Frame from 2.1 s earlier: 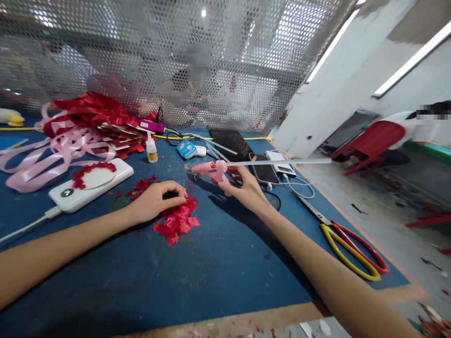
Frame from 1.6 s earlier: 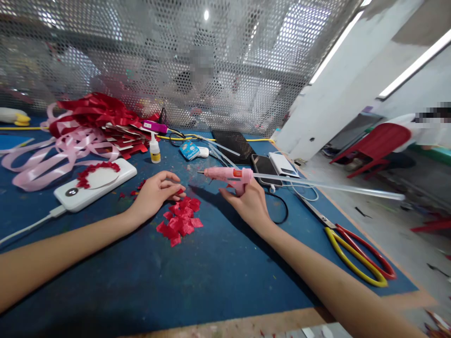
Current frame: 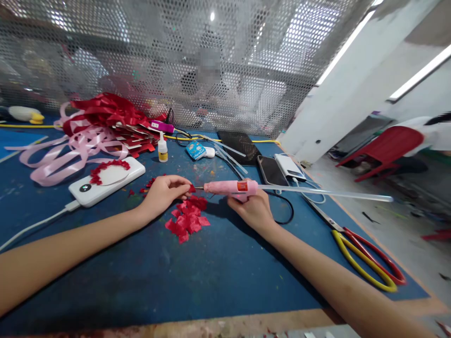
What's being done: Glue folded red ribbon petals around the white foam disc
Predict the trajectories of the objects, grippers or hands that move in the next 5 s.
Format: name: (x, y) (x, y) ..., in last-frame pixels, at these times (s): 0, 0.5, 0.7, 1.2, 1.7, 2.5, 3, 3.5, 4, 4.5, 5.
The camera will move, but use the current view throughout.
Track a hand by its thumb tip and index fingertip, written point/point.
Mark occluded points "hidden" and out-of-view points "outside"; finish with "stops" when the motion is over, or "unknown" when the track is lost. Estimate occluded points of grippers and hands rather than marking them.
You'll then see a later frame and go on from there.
pink hot glue gun: (234, 189) (231, 190) (231, 190) (230, 191) (230, 191) (230, 176) stops
small red ribbon petal: (192, 189) (192, 191) (192, 191) (192, 191) (192, 191) (193, 191) (194, 191) (206, 210) (209, 216) stops
left hand: (193, 186)/(192, 186) (193, 187)/(192, 188) (193, 187)/(193, 188) (192, 188)/(193, 188) (192, 188)/(192, 188) (194, 188)/(192, 188) (194, 189)/(193, 188) (205, 208)/(206, 209) (206, 212)/(208, 215) stops
right hand: (232, 195)/(237, 198) (232, 197)/(236, 197) (232, 198)/(235, 197) (232, 198)/(233, 197) (233, 198)/(233, 195) (231, 186)/(236, 179) (235, 189)/(243, 183) (222, 210)/(223, 211) (213, 218)/(209, 217) stops

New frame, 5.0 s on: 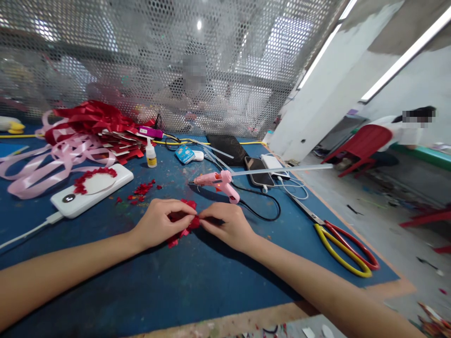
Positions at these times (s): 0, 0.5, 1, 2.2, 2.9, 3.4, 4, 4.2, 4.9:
left hand: (192, 215)/(197, 217) (191, 214)/(196, 215) (191, 216)/(197, 217) (191, 217)/(195, 207) stops

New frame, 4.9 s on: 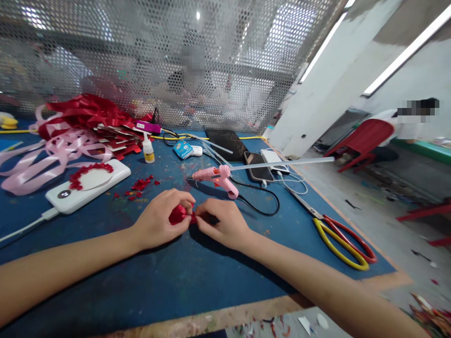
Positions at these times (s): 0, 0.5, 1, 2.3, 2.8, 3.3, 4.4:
small red ribbon petal: (193, 217) (194, 217) (174, 175) hidden hidden hidden hidden
small red ribbon petal: hidden hidden hidden hidden hidden (191, 200) (179, 187)
left hand: (187, 214)/(194, 202) (187, 214)/(193, 202) (169, 178)/(166, 162) (172, 193)/(173, 197) (179, 198)/(177, 201) (187, 196)/(188, 201) (180, 184)/(179, 187)
right hand: (197, 216)/(197, 218) (197, 217)/(196, 219) (206, 212)/(201, 211) (205, 213)/(199, 211) (204, 214)/(198, 212) (194, 216)/(195, 217) (219, 193)/(234, 198)

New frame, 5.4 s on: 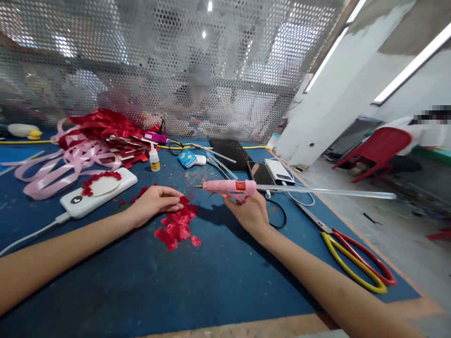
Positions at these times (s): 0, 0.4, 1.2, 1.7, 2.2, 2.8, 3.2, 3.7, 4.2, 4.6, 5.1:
pink hot glue gun: (233, 188) (223, 195) (219, 198) (218, 198) (222, 187) (222, 182) stops
small red ribbon petal: (184, 200) (183, 200) (184, 202) (183, 201) (184, 201) (182, 197) (183, 201) (194, 227) (193, 230) stops
left hand: (183, 200)/(183, 196) (183, 198)/(179, 191) (183, 199)/(180, 194) (183, 199)/(180, 193) (184, 199)/(181, 194) (180, 195)/(170, 183) (181, 199)/(172, 184) (189, 225)/(187, 203) (191, 227)/(189, 208) (191, 228)/(190, 210) (191, 227)/(191, 212)
right hand: (225, 194)/(231, 195) (226, 202)/(224, 199) (224, 204)/(221, 198) (225, 203)/(221, 198) (223, 194)/(227, 186) (224, 192)/(225, 186) (235, 200)/(240, 190) (204, 222)/(205, 227) (198, 231)/(197, 236) stops

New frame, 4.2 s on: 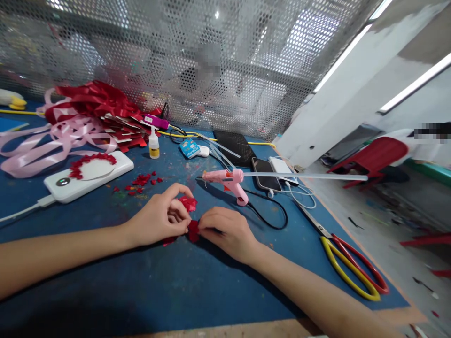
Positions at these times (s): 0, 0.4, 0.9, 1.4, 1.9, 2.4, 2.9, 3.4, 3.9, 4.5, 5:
left hand: (191, 223)/(191, 202) (191, 223)/(191, 204) (191, 223)/(192, 206) (194, 224)/(194, 205) (191, 222)/(193, 206) (190, 219)/(191, 203) (186, 221)/(195, 209) stops
right hand: (199, 228)/(198, 233) (197, 229)/(198, 233) (197, 228)/(198, 233) (201, 223)/(203, 221) (200, 224)/(202, 221) (204, 222)/(203, 220) (201, 226)/(198, 224) stops

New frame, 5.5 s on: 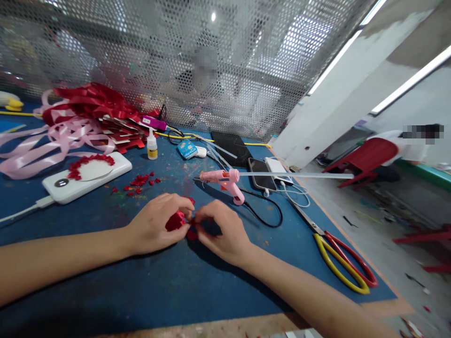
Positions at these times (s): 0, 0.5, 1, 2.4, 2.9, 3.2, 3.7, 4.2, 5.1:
white foam disc with red petals: (92, 168) (92, 168) (92, 168) (92, 168) (93, 166) (93, 166) (95, 168) (116, 185) (152, 216)
left hand: (185, 220)/(193, 211) (183, 222)/(194, 214) (183, 221)/(194, 214) (148, 165)/(157, 161) (125, 166)/(130, 148) (107, 177)/(122, 161) (111, 178)/(113, 167) (125, 195)/(131, 181) (156, 233)/(162, 214)
right hand: (200, 223)/(195, 222) (198, 225)/(194, 225) (198, 226)/(193, 225) (209, 211)/(205, 208) (208, 212)/(204, 208) (209, 211)/(205, 208) (227, 194)/(236, 207) (246, 183)/(253, 200) (235, 181)/(241, 196)

